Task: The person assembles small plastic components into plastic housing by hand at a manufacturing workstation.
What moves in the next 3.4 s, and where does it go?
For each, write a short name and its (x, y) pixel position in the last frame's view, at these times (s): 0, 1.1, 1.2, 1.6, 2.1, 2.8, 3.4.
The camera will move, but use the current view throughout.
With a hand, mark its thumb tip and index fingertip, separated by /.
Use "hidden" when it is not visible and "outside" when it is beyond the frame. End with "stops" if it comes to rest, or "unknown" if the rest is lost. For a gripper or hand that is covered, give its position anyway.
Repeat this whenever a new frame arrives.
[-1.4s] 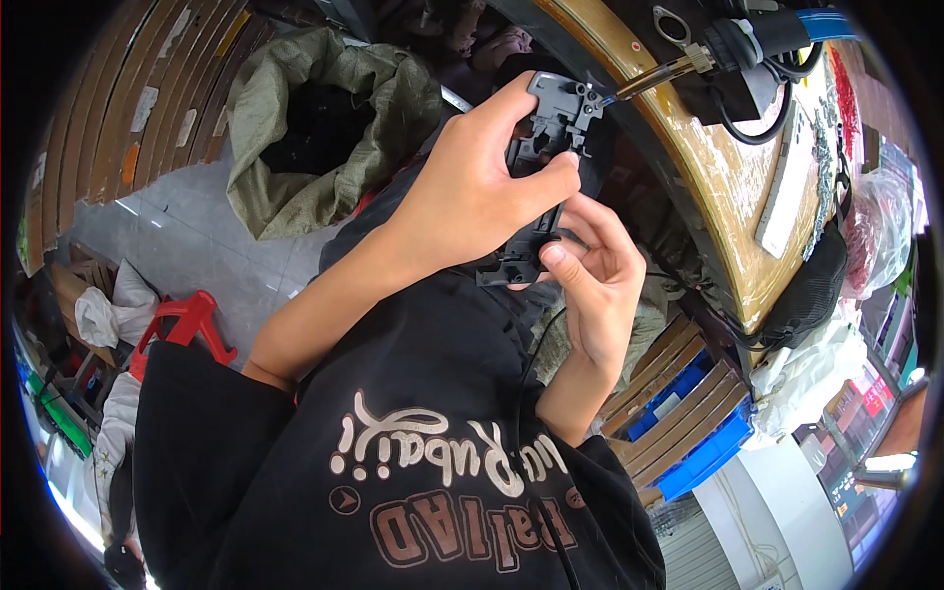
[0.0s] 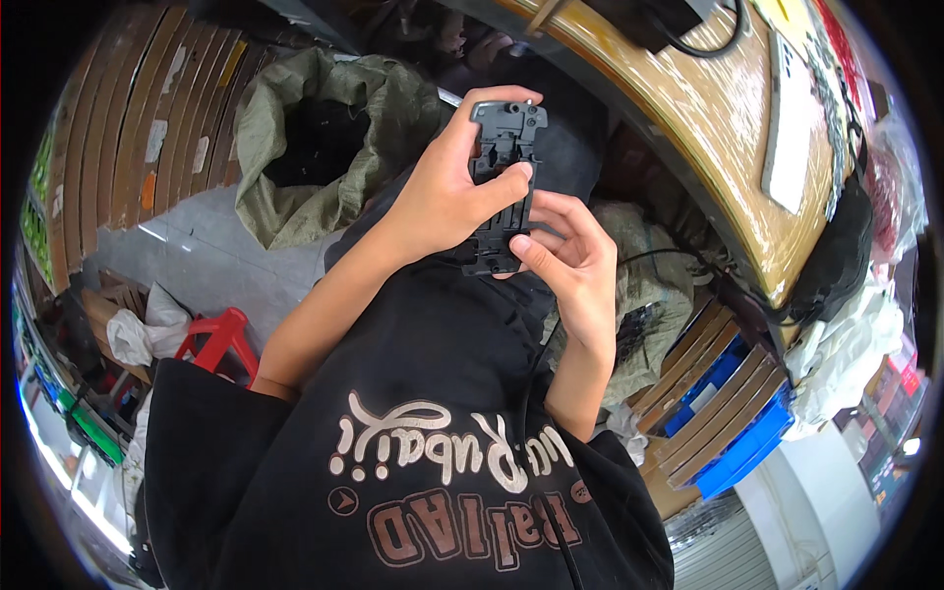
left hand: (523, 171)/(527, 103) (498, 198)/(505, 184) (488, 194)/(496, 179) (341, 89)/(357, 70) unknown
right hand: (517, 240)/(524, 199) (805, 246)/(818, 235) (824, 175)/(832, 169) (804, 88)/(805, 86) (804, 110)/(808, 124) (812, 104)/(808, 101) (843, 143)/(837, 132)

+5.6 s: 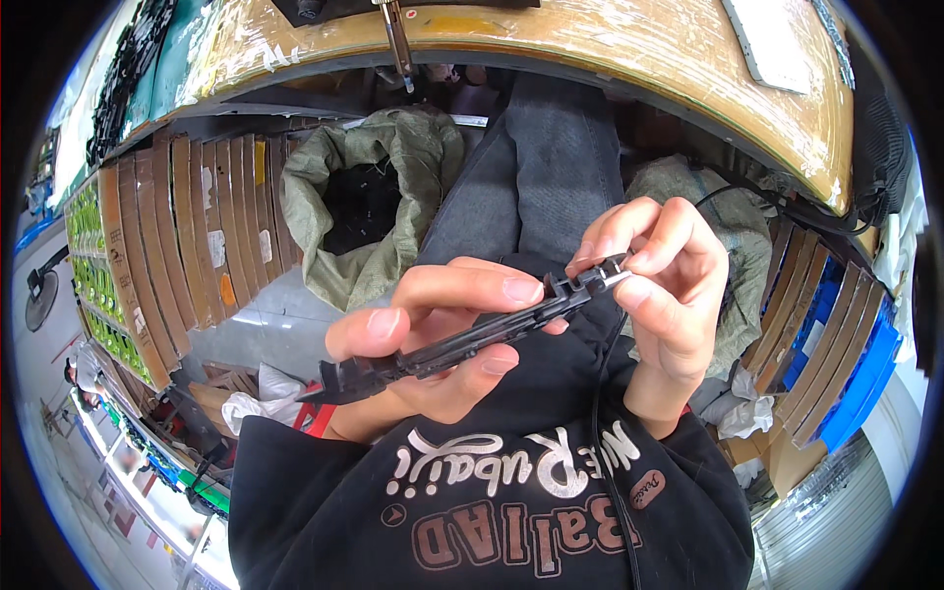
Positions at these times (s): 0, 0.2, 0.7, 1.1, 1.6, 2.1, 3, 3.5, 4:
black plastic housing: (472, 338) (467, 341) (467, 333) (482, 328) (444, 320) (436, 202) (430, 198) (434, 194) (426, 187)
small silver metal clip: (618, 273) (614, 274) (608, 274) (626, 266) (531, 174) (449, 112) (440, 111) stops
left hand: (507, 355)/(385, 295) (509, 357)/(363, 317) (507, 355)/(369, 301) (538, 332)/(427, 213) (455, 279)/(515, 268) (439, 148)/(423, 124) (434, 139)/(414, 114) (436, 133)/(415, 110) (429, 125)/(408, 99)
right hand: (612, 288)/(644, 271) (608, 287)/(642, 274) (604, 285)/(637, 274) (621, 280)/(656, 267) (533, 259)/(555, 227) (484, 263)/(475, 193) (476, 262)/(471, 189) (477, 253)/(475, 183) unknown

